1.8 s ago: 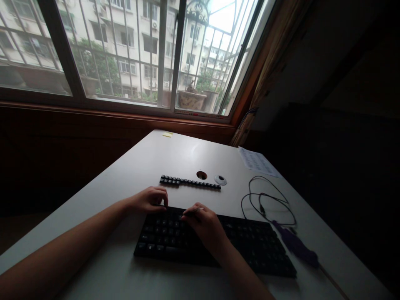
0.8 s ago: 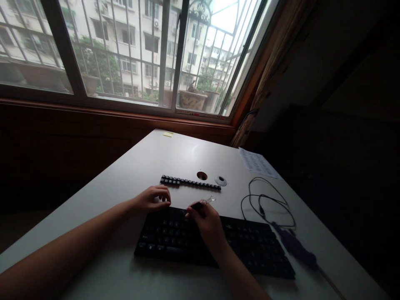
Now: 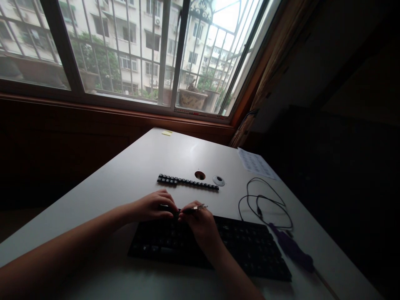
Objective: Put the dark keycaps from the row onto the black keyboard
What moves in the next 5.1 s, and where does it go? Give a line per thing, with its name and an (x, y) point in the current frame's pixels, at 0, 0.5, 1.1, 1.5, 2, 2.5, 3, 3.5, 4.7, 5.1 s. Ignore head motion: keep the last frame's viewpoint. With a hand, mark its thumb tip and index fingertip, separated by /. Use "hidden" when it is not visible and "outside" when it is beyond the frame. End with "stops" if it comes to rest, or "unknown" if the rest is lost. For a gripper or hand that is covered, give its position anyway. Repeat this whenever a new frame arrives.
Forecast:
wire keycap puller: (191, 210) (191, 210) (192, 210) (198, 207) (198, 206) (199, 207) (200, 205) (205, 216) (188, 218) (187, 217)
dark keycap: hidden hidden hidden hidden (177, 215) (176, 214) (176, 207) (177, 207) (177, 209) (177, 211)
left hand: (173, 217)/(178, 213) (172, 221)/(178, 216) (174, 221)/(175, 217) (175, 222)/(177, 217) (174, 219)/(175, 217) (174, 216)/(174, 215) (174, 208)/(175, 208) (174, 208)/(176, 209) (174, 211)/(176, 210) (174, 212)/(176, 211)
right hand: (182, 215)/(182, 215) (182, 214)/(182, 216) (184, 213)/(184, 216) (189, 209)/(189, 212) (189, 210)/(190, 212) (189, 209)/(190, 211) (195, 206)/(191, 204) (198, 209)/(190, 211) (182, 216)/(180, 211) (180, 217)/(180, 213)

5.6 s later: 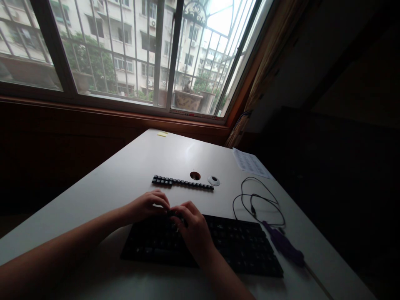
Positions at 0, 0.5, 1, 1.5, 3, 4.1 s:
wire keycap puller: (181, 217) (183, 215) (202, 208) (199, 211) (179, 189) (180, 191)
dark keycap: (170, 211) (172, 210) (192, 202) (191, 206) (174, 187) (173, 184)
left hand: (167, 213)/(170, 213) (168, 208)/(168, 209) (160, 213)/(164, 210) (158, 208)/(161, 206) (153, 205)/(158, 205) (153, 205)/(159, 204)
right hand: (175, 219)/(171, 211) (177, 216)/(175, 212) (196, 207)/(195, 203) (194, 210)/(193, 209) (177, 191)/(177, 187) (181, 193)/(175, 187)

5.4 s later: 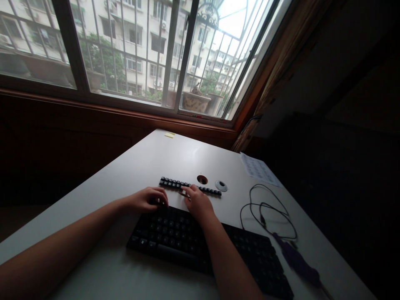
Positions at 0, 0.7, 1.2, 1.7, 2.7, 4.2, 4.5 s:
wire keycap puller: (185, 195) (192, 193) (206, 177) (192, 200) (199, 204) (193, 208) (193, 209)
left hand: (161, 209)/(168, 208) (161, 209)/(168, 208) (160, 209)/(165, 208) (159, 209)/(164, 207) (160, 210)/(164, 207) (173, 215)/(176, 210) (172, 217)/(175, 211)
right hand: (188, 198)/(182, 188) (189, 191)/(185, 186) (206, 175)/(201, 181) (187, 202)/(183, 208) (191, 202)/(191, 210) (181, 211)/(180, 209) (181, 213)/(180, 211)

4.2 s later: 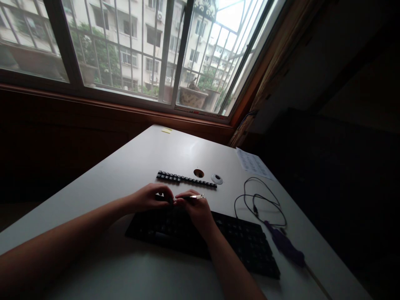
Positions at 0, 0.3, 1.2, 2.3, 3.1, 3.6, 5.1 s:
dark keycap: hidden hidden (172, 202) (167, 196) (167, 193) (170, 198) (180, 196)
left hand: (170, 205)/(173, 200) (169, 206)/(172, 201) (167, 203)/(170, 200) (165, 199)/(170, 194) (166, 196)/(169, 190) (167, 200)/(169, 197) (165, 201)/(166, 201)
right hand: (178, 201)/(177, 199) (178, 203)/(176, 201) (178, 205)/(175, 202) (187, 195)/(186, 202) (188, 193)/(185, 195) (179, 200)/(177, 198) (184, 200)/(183, 195)

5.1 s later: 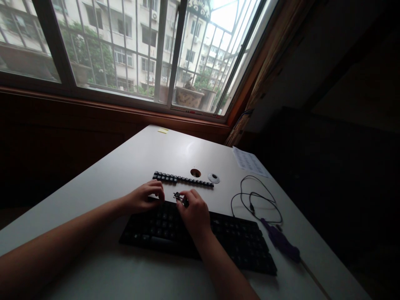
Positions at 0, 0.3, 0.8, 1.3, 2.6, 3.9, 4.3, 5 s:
wire keycap puller: (184, 199) (183, 198) (184, 197) (187, 193) (188, 187) (183, 189) stops
dark keycap: (177, 197) (177, 196) (178, 196) (179, 195) (178, 187) (178, 183) stops
right hand: (181, 201)/(180, 195) (181, 200)/(180, 197) (181, 199)/(180, 197) (182, 198)/(181, 196) (184, 188)/(182, 184) (185, 192)/(180, 184) stops

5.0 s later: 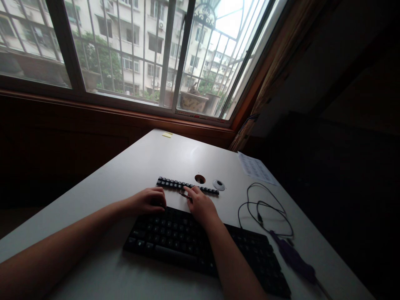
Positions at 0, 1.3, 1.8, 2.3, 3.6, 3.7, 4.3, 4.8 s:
wire keycap puller: (187, 197) (204, 186) (192, 202) (187, 212) (201, 207) (201, 207) (194, 212) (193, 215)
left hand: (164, 211)/(165, 208) (164, 210)/(163, 208) (164, 211)/(163, 208) (164, 211)/(163, 209) (169, 206)/(170, 206) (171, 212)/(172, 209) (172, 222)/(178, 216) (169, 223)/(177, 218)
right hand: (189, 200)/(185, 188) (199, 185)/(202, 186) (191, 204)/(192, 204) (181, 216)/(183, 219) (192, 209)/(192, 210) (192, 209)/(192, 210) (184, 220)/(182, 217) (182, 223)/(180, 221)

